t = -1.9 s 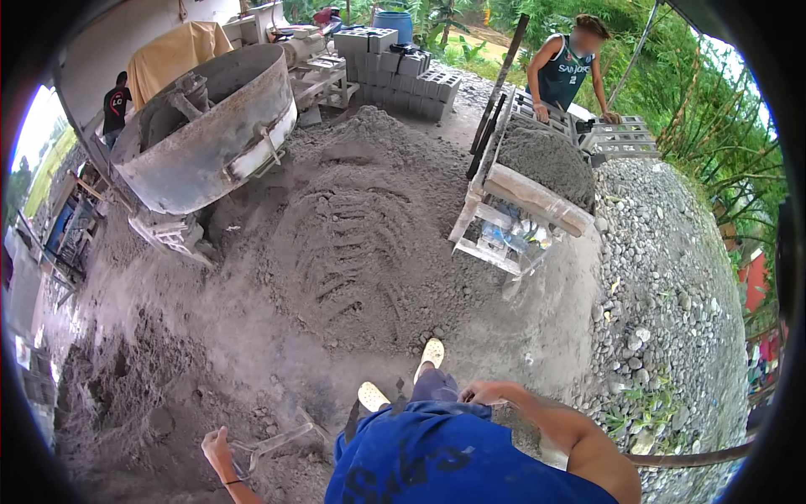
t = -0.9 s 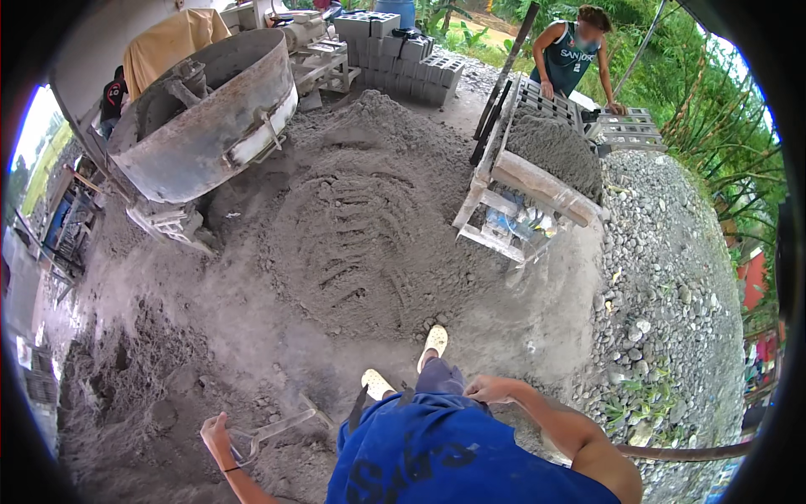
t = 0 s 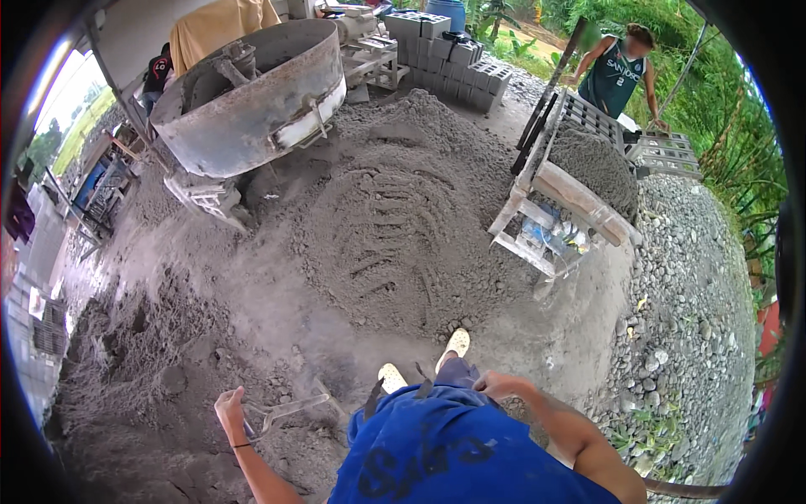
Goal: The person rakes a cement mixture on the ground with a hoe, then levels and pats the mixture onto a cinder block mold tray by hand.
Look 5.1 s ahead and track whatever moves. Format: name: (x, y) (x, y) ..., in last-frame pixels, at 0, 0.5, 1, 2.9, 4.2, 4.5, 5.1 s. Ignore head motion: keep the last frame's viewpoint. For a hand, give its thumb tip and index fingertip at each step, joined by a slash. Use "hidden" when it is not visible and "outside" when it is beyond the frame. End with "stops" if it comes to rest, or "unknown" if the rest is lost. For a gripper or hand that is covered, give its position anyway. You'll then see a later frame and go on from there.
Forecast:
metal hoe with D-shaped handle: (295, 407) (290, 408) (291, 408) (336, 375) (393, 361) (395, 377) (379, 394)
left hand: (238, 388)/(238, 393) (238, 387)/(238, 391) (235, 388)/(235, 392) (301, 372)/(288, 363) (411, 376)/(398, 376) (397, 395)/(386, 397) (376, 418)/(358, 422)
right hand: (475, 397)/(471, 394) (470, 393)/(466, 388) (476, 396)/(475, 395) (487, 385)/(495, 389) (513, 343)/(510, 338) (518, 344)/(516, 341) (521, 336)/(518, 339)

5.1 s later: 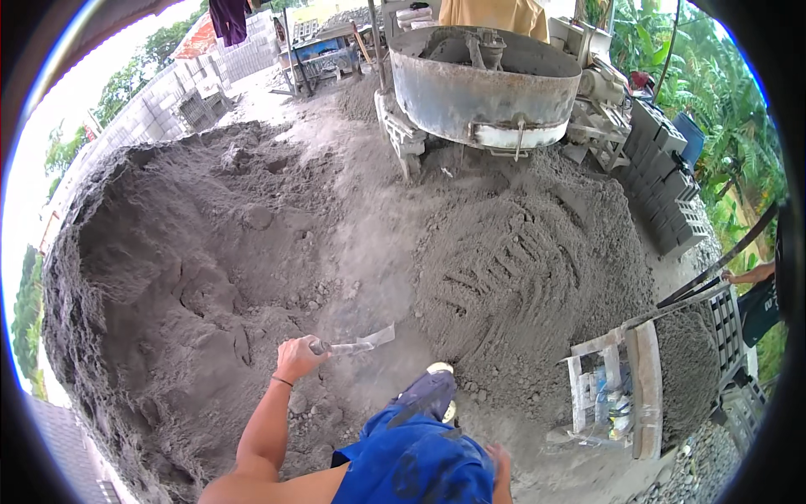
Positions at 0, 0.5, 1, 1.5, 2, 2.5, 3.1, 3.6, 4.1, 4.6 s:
metal hoe with D-shaped handle: (351, 346) (349, 335) (346, 323) (324, 309) (331, 301) (327, 302) (330, 304) stops
left hand: (329, 354)/(318, 344) (327, 332)/(314, 323) (326, 305)/(318, 297) (314, 280)/(310, 274) (305, 267)/(298, 267) (297, 273)/(294, 268) (302, 266)/(298, 262) (298, 265)/(293, 262) (297, 271)/(293, 268) (306, 271)/(299, 264)
right hand: (495, 442)/(492, 444) (491, 452)/(487, 452) (494, 470)/(488, 471) (492, 450)/(491, 451) (486, 479)/(484, 480) (491, 463)/(488, 463) (467, 465)/(465, 464) (452, 470)/(461, 465) (460, 465)/(465, 460) (462, 470)/(465, 468)

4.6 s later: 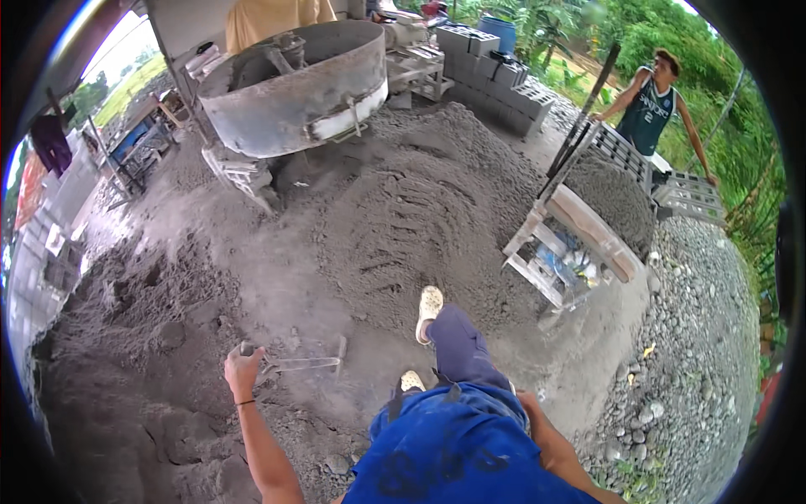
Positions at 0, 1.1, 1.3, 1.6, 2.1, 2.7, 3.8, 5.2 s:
metal hoe with D-shaped handle: (302, 363) (324, 360) (329, 380) (361, 332) (432, 210) (456, 188) (473, 225) (463, 188)
left hand: (255, 350)/(242, 349) (330, 371)/(323, 362) (323, 376)/(315, 372) (329, 350)/(320, 344) (368, 220)/(351, 218) (433, 196)/(436, 203) (450, 233)/(449, 242) (435, 190)/(434, 197)
right hand: (509, 394)/(508, 391) (460, 337)/(461, 343) (490, 341)/(488, 346) (503, 352)/(500, 356) (436, 231)/(428, 232) (431, 198)/(431, 206) (443, 240)/(445, 248) (432, 201)/(432, 206)

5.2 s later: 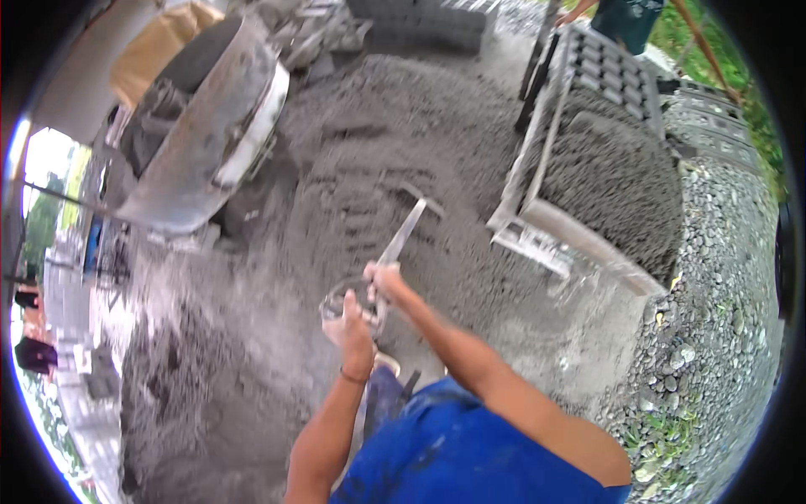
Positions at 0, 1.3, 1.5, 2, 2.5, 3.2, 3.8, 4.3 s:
metal hoe with D-shaped handle: (395, 246) (374, 287) (385, 227) (390, 232) (377, 317) (380, 213) (379, 214) (374, 266)
left hand: (348, 294)/(350, 306) (287, 381)/(272, 373) (331, 268)/(329, 276) (374, 258)/(375, 260) (330, 392)/(327, 400) (331, 265)/(324, 273) (333, 264)/(335, 265) (336, 360)/(336, 360)
right hand: (365, 267)/(366, 277) (315, 307)/(334, 310) (351, 238)/(356, 247) (383, 237)/(384, 247) (349, 340)/(360, 338) (350, 221)/(363, 233) (351, 239)/(355, 247) (348, 311)/(376, 298)

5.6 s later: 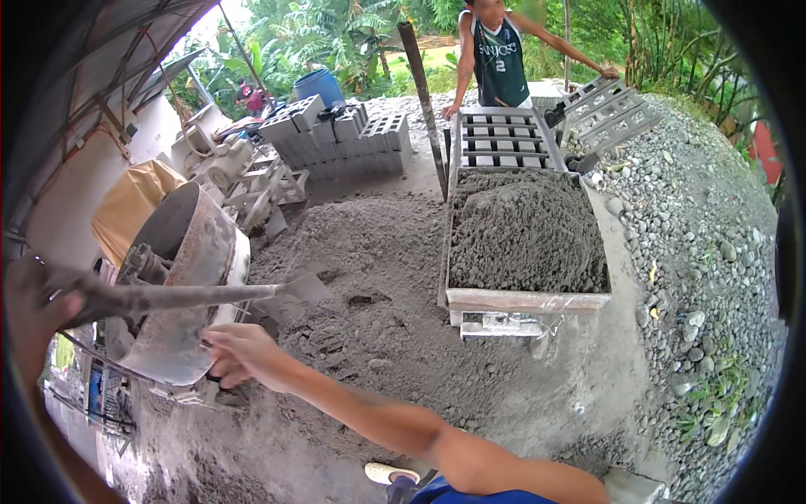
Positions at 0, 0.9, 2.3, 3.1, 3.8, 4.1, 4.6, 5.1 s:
metal hoe with D-shaped handle: (195, 296) (332, 366) (367, 437) (340, 415) (338, 410) (337, 409) (337, 409) (330, 405)
left hand: (111, 290)/(101, 269) (342, 409)/(337, 408) (391, 475)/(370, 475) (319, 435)/(297, 435) (314, 431)/(292, 433) (315, 431)/(294, 432) (315, 432)/(295, 432) (301, 424)/(282, 424)
right hand: (218, 334)/(213, 340) (382, 405)/(380, 404) (503, 280)/(506, 274) (571, 245)/(582, 243) (580, 251)/(588, 241) (581, 251)/(584, 252) stops

